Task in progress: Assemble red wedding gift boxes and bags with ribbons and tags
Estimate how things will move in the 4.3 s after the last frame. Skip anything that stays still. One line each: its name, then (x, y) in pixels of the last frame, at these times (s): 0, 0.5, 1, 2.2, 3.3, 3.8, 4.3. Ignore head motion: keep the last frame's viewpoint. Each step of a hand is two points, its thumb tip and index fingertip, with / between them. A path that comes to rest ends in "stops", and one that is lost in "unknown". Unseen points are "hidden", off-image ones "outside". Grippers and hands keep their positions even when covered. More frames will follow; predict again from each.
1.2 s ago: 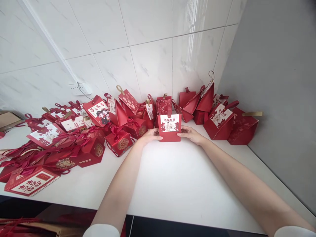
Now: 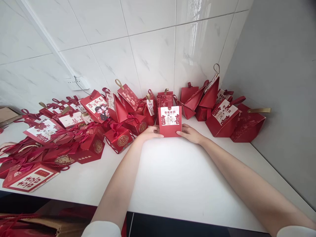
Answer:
left hand: (164, 137)/(166, 130) (163, 137)/(165, 129) (163, 137)/(165, 129) (162, 131)/(162, 132) (162, 135)/(163, 128) (164, 134)/(166, 130) (163, 130)/(164, 129)
right hand: (177, 132)/(174, 130) (177, 133)/(174, 132) (177, 133)/(174, 131) (178, 130)/(176, 132) (180, 133)/(173, 132) (183, 126)/(180, 128) unknown

